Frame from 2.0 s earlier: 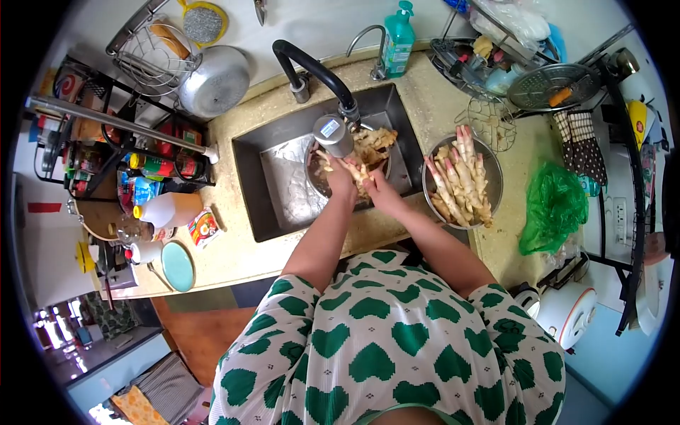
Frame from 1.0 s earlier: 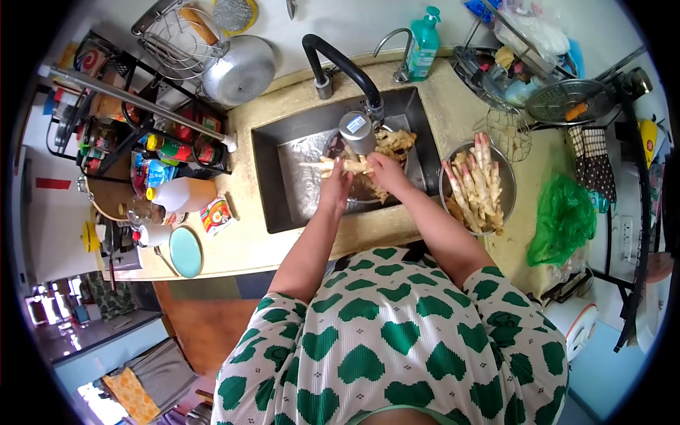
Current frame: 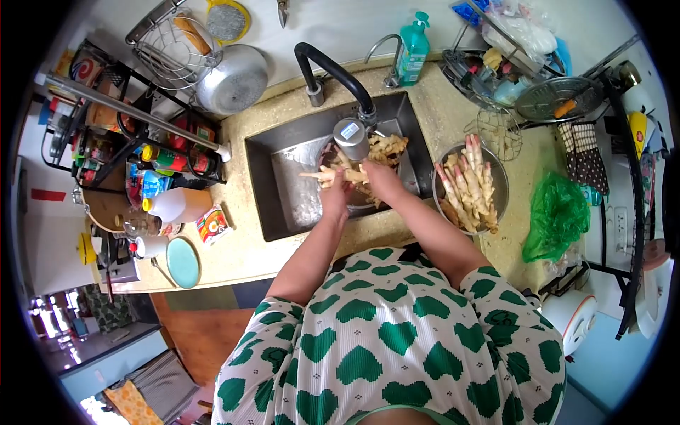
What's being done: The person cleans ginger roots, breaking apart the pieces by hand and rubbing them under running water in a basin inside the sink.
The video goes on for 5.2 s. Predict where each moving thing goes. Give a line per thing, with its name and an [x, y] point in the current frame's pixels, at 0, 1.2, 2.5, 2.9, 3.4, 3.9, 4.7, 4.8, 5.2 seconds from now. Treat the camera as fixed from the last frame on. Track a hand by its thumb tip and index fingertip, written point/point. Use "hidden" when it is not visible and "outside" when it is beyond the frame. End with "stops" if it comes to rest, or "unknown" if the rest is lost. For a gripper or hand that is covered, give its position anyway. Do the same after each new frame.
long pale ginger root with thin shoots: [344, 175] [338, 171] [336, 172] [337, 170] [352, 177] [362, 176] stops
left hand: [342, 168]/[345, 174] [323, 164]/[330, 168] [325, 167]/[328, 168] [324, 166]/[328, 165] [342, 170]/[336, 157] [340, 158]/[348, 163] [354, 165]/[359, 167] stops
right hand: [365, 169]/[365, 169] [362, 165]/[356, 170] [363, 168]/[361, 165] [362, 166]/[359, 166] [374, 176]/[369, 171] [382, 190]/[382, 178] [372, 171]/[373, 170] stops

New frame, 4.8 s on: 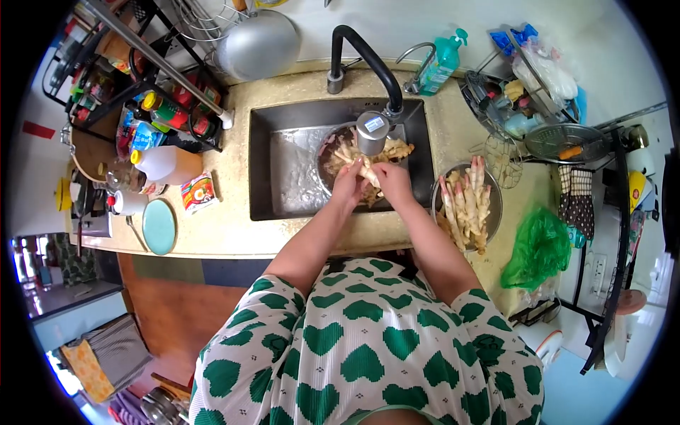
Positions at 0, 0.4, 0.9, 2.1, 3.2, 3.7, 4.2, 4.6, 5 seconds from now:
long pale ginger root with thin shoots: [365, 170] [368, 173] [366, 175] [383, 169] hidden hidden hidden hidden hidden
large branched ginger cluster: hidden hidden hidden hidden [363, 175] [377, 173] [359, 174] stops
left hand: [357, 158]/[361, 162] [359, 159]/[362, 163] [359, 161]/[363, 168] [365, 149]/[371, 151] [353, 186]/[351, 183] [366, 170]/[371, 171] [349, 165]/[344, 159] [358, 160]/[370, 162] [361, 156]/[378, 166]
right hand: [375, 169]/[374, 168] [373, 168]/[374, 167] [368, 167]/[372, 167] [398, 191]/[404, 182] [362, 194]/[379, 183] [382, 189]/[405, 164] [369, 161]/[367, 157] [368, 164]/[368, 161] [373, 161]/[372, 161]

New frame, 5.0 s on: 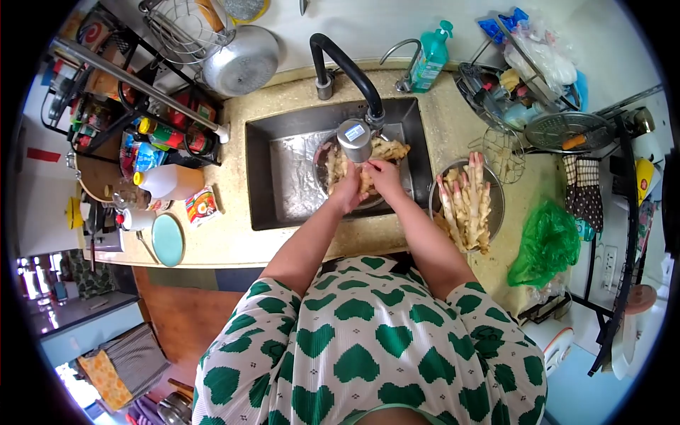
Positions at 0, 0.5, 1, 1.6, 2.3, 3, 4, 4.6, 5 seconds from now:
large branched ginger cluster: [356, 176] [345, 169] [343, 167] [348, 168] [351, 171] [351, 172] [352, 172] [354, 174] [348, 175]
left hand: [353, 162]/[372, 170] [358, 174]/[358, 172] [356, 180]/[346, 178] [362, 179]/[359, 180] [365, 179]/[365, 189] [367, 181]/[365, 188] [353, 167]/[365, 184] [370, 174]/[369, 178] [367, 180]/[369, 182]

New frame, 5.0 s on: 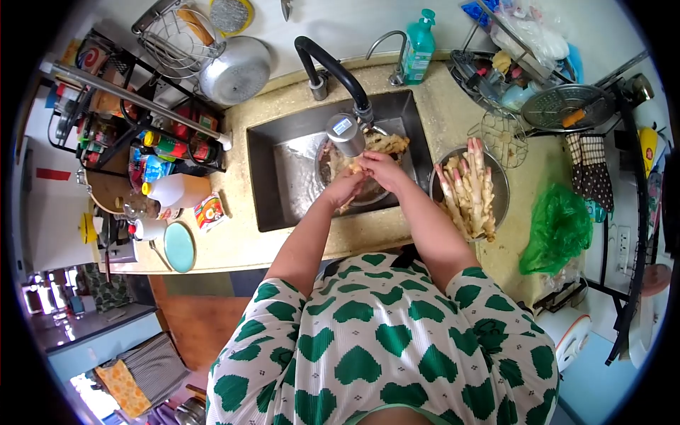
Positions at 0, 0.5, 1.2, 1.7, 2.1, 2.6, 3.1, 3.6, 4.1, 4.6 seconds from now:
small ginger knob: hidden hidden hidden hidden hidden hidden [375, 176] [460, 179] hidden hidden
left hand: [365, 174]/[367, 176] [372, 179]/[373, 181] [361, 152]/[370, 163] [354, 157]/[359, 157] [355, 158]/[358, 154] [364, 159]/[363, 157] [335, 173]/[326, 162] [360, 192]/[339, 172] [349, 180]/[353, 177] [352, 177]/[350, 177]
right hand: [359, 159]/[354, 158] [364, 152]/[362, 156] [368, 150]/[365, 152] [361, 152]/[356, 155] [360, 153]/[356, 159] [365, 151]/[360, 154] [375, 166]/[371, 167] [449, 174]/[458, 166] [361, 176]/[364, 183] [371, 171]/[375, 175]

